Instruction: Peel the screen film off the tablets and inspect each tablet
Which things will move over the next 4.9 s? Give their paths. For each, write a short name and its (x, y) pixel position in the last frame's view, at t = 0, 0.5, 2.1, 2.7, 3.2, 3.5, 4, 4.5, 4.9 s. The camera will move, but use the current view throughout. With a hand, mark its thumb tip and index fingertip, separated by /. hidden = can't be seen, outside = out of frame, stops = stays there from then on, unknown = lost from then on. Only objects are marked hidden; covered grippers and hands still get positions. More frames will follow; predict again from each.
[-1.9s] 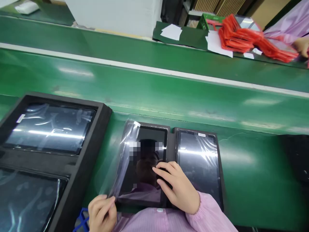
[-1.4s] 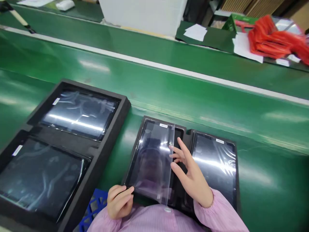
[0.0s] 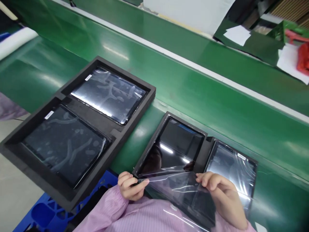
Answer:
clear screen film: (181, 197) (179, 193) hidden (171, 159) stops
clear screen film: (230, 175) (230, 175) (230, 175) (230, 175) (243, 203) (219, 180) (213, 179) (205, 181) (234, 201)
right hand: (210, 185)/(211, 192) (210, 186)/(212, 195) (214, 191)/(220, 171) (246, 200)/(246, 189) (252, 219)/(248, 208) (245, 217)/(242, 207) (248, 218)/(241, 209) (254, 217)/(243, 205) (263, 206)/(244, 189)

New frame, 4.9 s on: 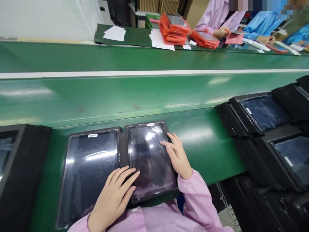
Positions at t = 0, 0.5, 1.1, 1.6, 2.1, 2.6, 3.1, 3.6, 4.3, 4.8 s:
black tablet: (151, 160) (151, 160) (151, 160) (151, 160) (151, 160) (151, 160) (151, 160) (151, 160) (157, 157) (106, 177)
clear screen film: (151, 160) (153, 166) (178, 186) (181, 183) (178, 184) (173, 183) (174, 185) (152, 161) (157, 157) (106, 177)
left hand: (130, 185)/(139, 171) (128, 182)/(127, 161) (133, 196)/(129, 163) (133, 193)/(130, 163) (125, 189)/(130, 164) (125, 179)/(130, 164) (126, 177)/(129, 165) (122, 173)/(130, 163) (145, 187)/(145, 152) (69, 203)/(83, 170)
right hand: (166, 147)/(160, 144) (166, 154)/(163, 158) (172, 154)/(174, 160) (172, 152)/(177, 160) (172, 151)/(176, 160) (172, 151)/(174, 162) (172, 153)/(175, 163) (164, 157)/(187, 140) (168, 158)/(188, 141) (117, 185)/(126, 178)

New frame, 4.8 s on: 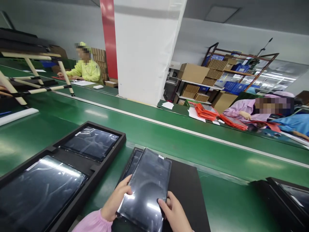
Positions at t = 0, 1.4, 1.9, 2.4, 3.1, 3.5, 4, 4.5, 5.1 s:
black tablet: (132, 164) (155, 185) (181, 173) (177, 171) (180, 173) (180, 173) (185, 171) (191, 172) (190, 169)
black tablet: (146, 190) (151, 188) (174, 173) (171, 171) (173, 171) stops
clear screen film: (146, 190) (151, 188) (172, 172) (168, 171) (170, 171) (171, 170) (173, 171) stops
left hand: (129, 189)/(136, 175) (147, 167)/(147, 165) unknown
right hand: (158, 197)/(159, 200) (168, 178)/(169, 167) (180, 143)/(188, 132) (179, 143)/(185, 132) (183, 144)/(187, 132) (183, 144)/(187, 132) (185, 182)/(188, 160) (191, 179)/(192, 164) (188, 186)/(191, 163)

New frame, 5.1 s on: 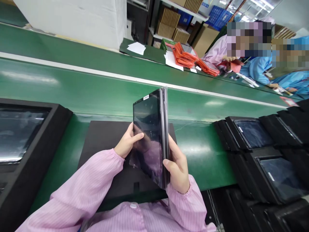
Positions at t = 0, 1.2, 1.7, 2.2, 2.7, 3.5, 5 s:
right hand: (163, 157)/(166, 131) (164, 150)/(165, 130) (165, 154)/(166, 134) (167, 154)/(169, 134) (169, 155)/(169, 133) (165, 150)/(167, 133) (169, 148)/(168, 130)

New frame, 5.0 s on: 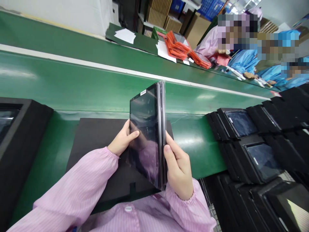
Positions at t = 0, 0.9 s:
black tablet: (163, 134) (155, 134)
right hand: (166, 143)/(164, 124) (154, 145)/(155, 122)

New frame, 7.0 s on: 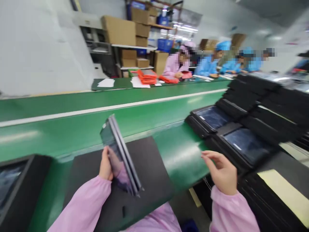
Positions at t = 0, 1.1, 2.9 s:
black tablet: (126, 153) (136, 150) (122, 143)
black tablet: (118, 156) (123, 159) (110, 157)
clear screen film: (117, 157) (122, 160) (109, 157)
right hand: (205, 159)/(207, 160) (124, 163)/(121, 168) (119, 181)/(122, 153)

